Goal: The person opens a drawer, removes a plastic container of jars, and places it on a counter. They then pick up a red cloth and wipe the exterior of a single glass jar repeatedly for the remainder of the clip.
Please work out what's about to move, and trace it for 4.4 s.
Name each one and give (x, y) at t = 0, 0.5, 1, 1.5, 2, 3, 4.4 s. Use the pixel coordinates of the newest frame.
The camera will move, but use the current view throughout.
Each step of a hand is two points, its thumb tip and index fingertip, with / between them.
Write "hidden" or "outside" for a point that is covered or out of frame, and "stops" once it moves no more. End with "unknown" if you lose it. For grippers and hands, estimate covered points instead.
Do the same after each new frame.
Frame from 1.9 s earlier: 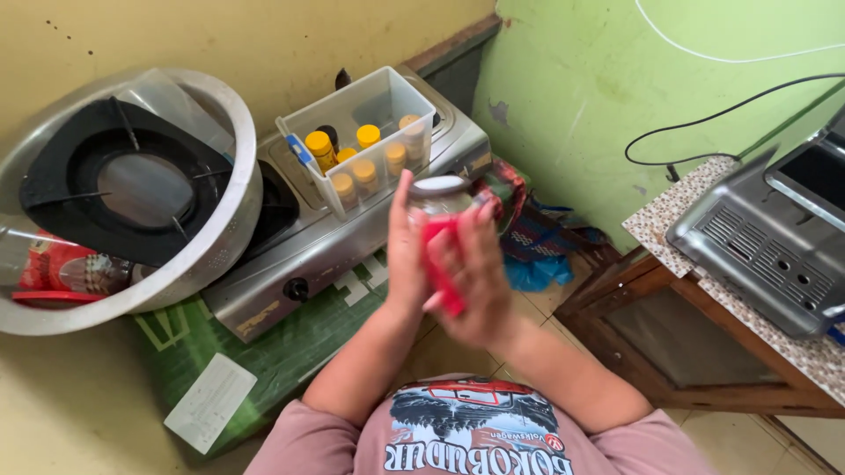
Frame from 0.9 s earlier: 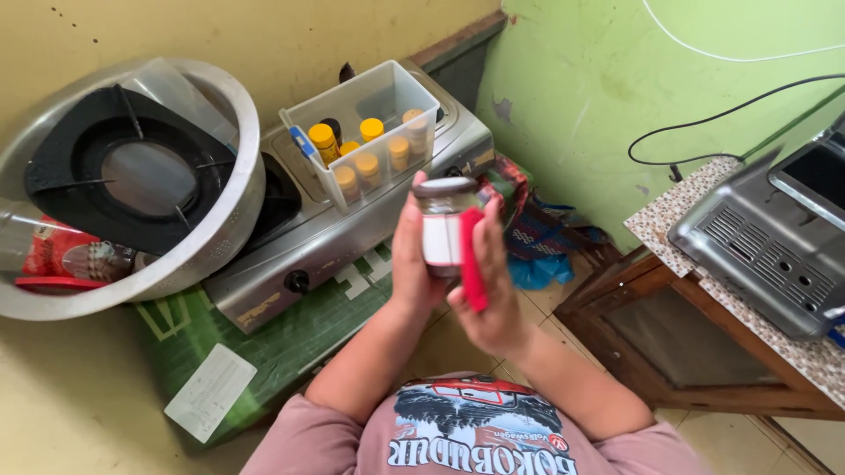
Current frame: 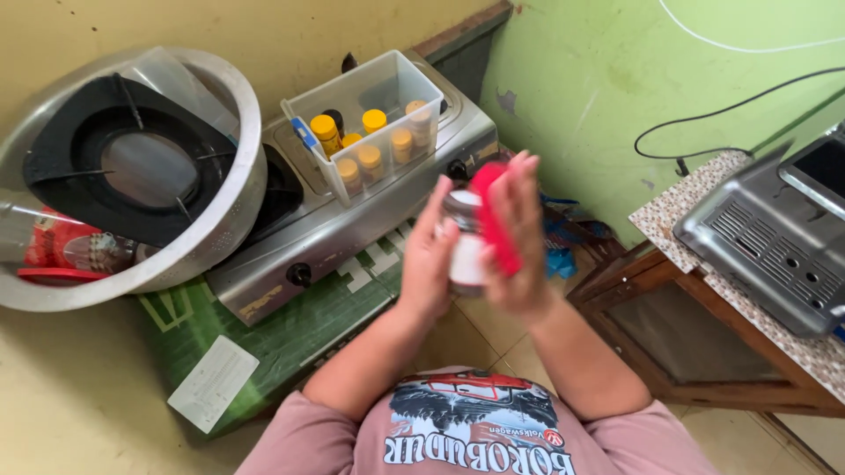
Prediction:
glass jar with white label and dark lid: (466, 245) (436, 210) (469, 260) (442, 227) (460, 220) (464, 244) (436, 205)
red cloth: (494, 218) (430, 267) (507, 214) (485, 236) (503, 209) (495, 210) (442, 260)
left hand: (450, 223)/(439, 179) (401, 200)/(399, 165) (445, 235)/(446, 193) (409, 203)/(432, 167) (473, 230)/(429, 168) (453, 230)/(450, 188) (410, 200)/(398, 162)
right hand: (480, 251)/(489, 180) (415, 309)/(423, 239) (500, 245)/(519, 172) (450, 268)/(491, 195) (485, 240)/(518, 168) (480, 249)/(500, 170) (416, 305)/(444, 227)

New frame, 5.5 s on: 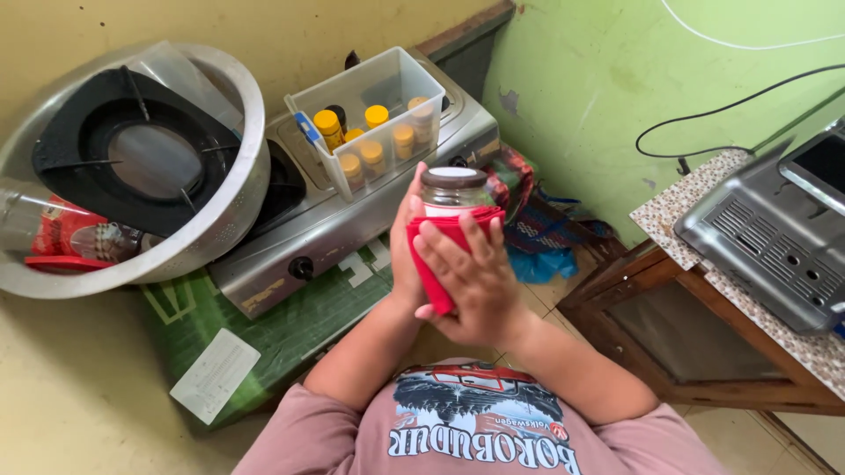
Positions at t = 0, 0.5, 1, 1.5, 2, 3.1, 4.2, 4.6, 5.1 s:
glass jar with white label and dark lid: (453, 208) (476, 241) (485, 221) (460, 230) (457, 224) (452, 209) (434, 221) (469, 249) (471, 238)
red cloth: (440, 255) (519, 211) (533, 215) (483, 225) (483, 230) (433, 268) (457, 246) (506, 224) (517, 217)
left hand: (421, 200)/(427, 160) (473, 237)/(461, 192) (500, 248)/(452, 177) (452, 218)/(431, 170) (442, 214)/(425, 171) (432, 207)/(416, 161) (419, 219)/(391, 174) (462, 244)/(442, 195) (452, 235)/(436, 183)
right hand: (413, 315)/(415, 244) (498, 243)/(526, 164) (473, 248)/(542, 170) (456, 277)/(482, 197) (459, 265)/(488, 195) (411, 313)/(421, 248) (435, 285)/(458, 210) (497, 256)/(522, 177) (503, 251)/(524, 175)

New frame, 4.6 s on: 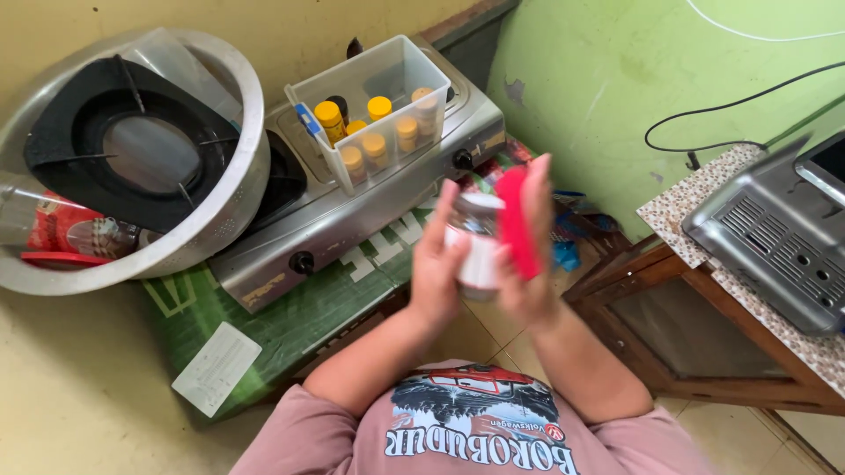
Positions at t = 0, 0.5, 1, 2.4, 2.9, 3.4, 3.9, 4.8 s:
glass jar with white label and dark lid: (477, 245) (479, 235) (489, 240) (483, 242) (449, 212) (452, 222) (497, 253) (470, 242)
red cloth: (516, 222) (527, 215) (536, 226) (520, 196) (468, 227) (481, 219) (538, 193) (493, 202)
left hand: (468, 241)/(449, 189) (458, 231)/(443, 177) (465, 222)/(477, 166) (464, 227)/(468, 180) (442, 204)/(430, 157) (437, 220)/(418, 172) (485, 251)/(468, 192) (452, 219)/(458, 173)
right hand: (505, 254)/(535, 174) (512, 249)/(535, 171) (520, 249)/(516, 199) (516, 225)/(525, 155) (449, 272)/(461, 203) (469, 258)/(484, 184) (529, 211)/(530, 161) (469, 256)/(476, 168)

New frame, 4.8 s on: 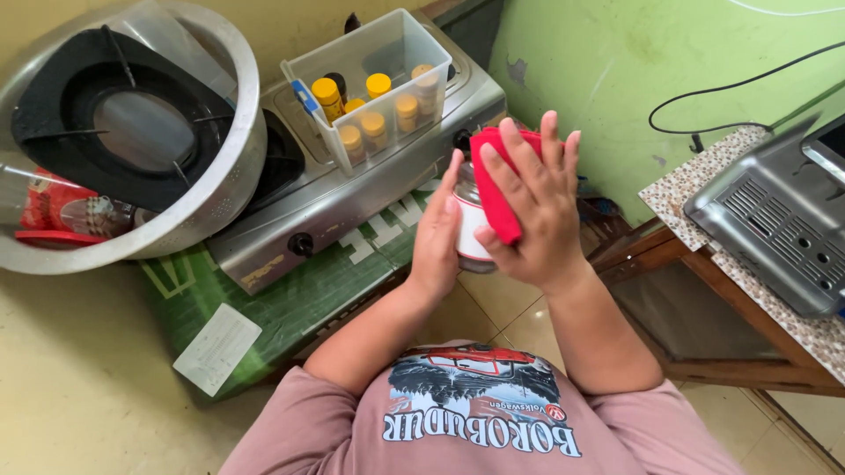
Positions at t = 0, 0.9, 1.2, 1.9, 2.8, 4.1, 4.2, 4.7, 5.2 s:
glass jar with white label and dark lid: (473, 224) (442, 191) (482, 217) (489, 224) (464, 194) (485, 216) (486, 213) (465, 179) (456, 185)
red cloth: (496, 182) (461, 242) (533, 197) (538, 190) (467, 227) (523, 216) (494, 262) (529, 186) (479, 177)
left hand: (454, 200)/(460, 152) (430, 195)/(407, 138) (462, 217)/(449, 155) (462, 212)/(478, 151) (448, 186)/(450, 138) (465, 242)/(487, 144) (497, 247)/(483, 158) (470, 176)/(438, 165) (432, 161)/(471, 169)
right hand: (471, 238)/(479, 146) (437, 286)/(460, 216) (495, 237)/(544, 157) (496, 243)/(526, 179) (450, 283)/(458, 203) (514, 214)/(477, 186) (539, 189)/(468, 182) (563, 166)/(528, 149) (459, 215)/(485, 149)

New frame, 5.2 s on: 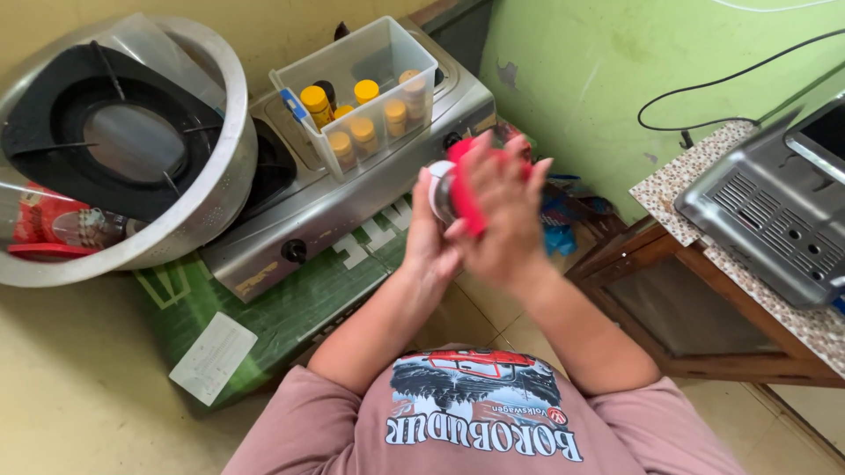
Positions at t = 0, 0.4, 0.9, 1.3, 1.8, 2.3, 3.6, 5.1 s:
glass jar with white label and dark lid: (446, 193) (446, 178) (442, 196) (444, 195) (446, 184) (452, 182) (452, 193) (432, 170)
red cloth: (469, 185) (450, 221) (467, 193) (475, 191) (463, 230) (464, 228) (495, 215) (430, 214)
left hand: (421, 169)/(461, 176) (408, 160)/(454, 169) (430, 177)/(462, 180) (414, 173)/(451, 177) (401, 173)/(447, 177) (407, 168)/(460, 174) (409, 170)/(457, 178) (430, 173)/(435, 174)
right hand: (450, 224)/(473, 157) (430, 263)/(432, 194) (447, 238)/(456, 161) (456, 237)/(470, 159) (451, 277)/(451, 205) (448, 273)/(448, 203) (487, 244)/(484, 183) (407, 274)/(410, 197)

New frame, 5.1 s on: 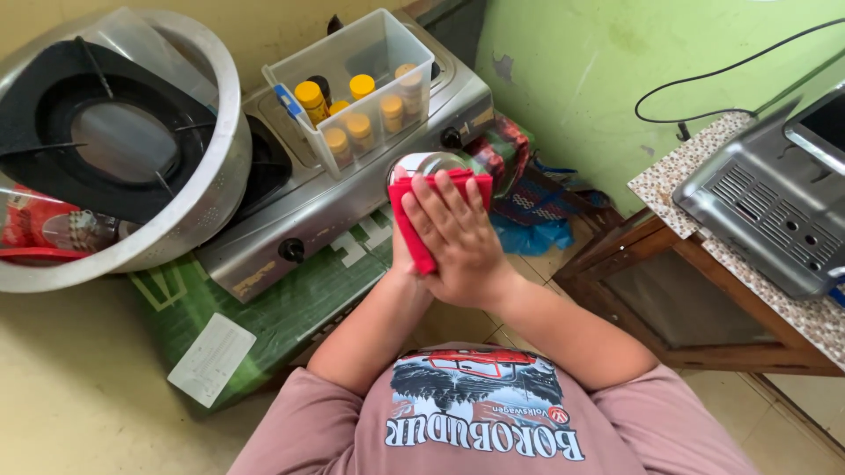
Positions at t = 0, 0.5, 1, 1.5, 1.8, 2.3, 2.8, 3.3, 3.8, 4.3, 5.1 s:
glass jar with white label and dark lid: (425, 169) (444, 193) (445, 199) (446, 206) (453, 209) (447, 203) (445, 194) (460, 223) (448, 199) (456, 211) (471, 233)
red cloth: (422, 214) (486, 174) (438, 198) (469, 193) (476, 197) (474, 207) (462, 219) (476, 192) (462, 227) (454, 220) (503, 186)
left hand: (422, 173)/(428, 174) (456, 193)/(420, 172) (462, 210)/(433, 165) (474, 225)/(445, 179) (474, 233)/(449, 186) (472, 233)/(439, 183) (470, 221)/(430, 179) (497, 239)/(463, 197) (485, 233)/(441, 182) (459, 200)/(469, 192) (445, 196)/(468, 182)
right hand: (400, 275)/(402, 197) (490, 202)/(479, 142) (414, 253)/(415, 183) (454, 241)/(458, 173) (468, 234)/(469, 173) (470, 249)/(466, 181) (451, 268)/(452, 194) (463, 226)/(464, 166) (454, 268)/(443, 208) (432, 265)/(439, 190) (495, 221)/(512, 142)

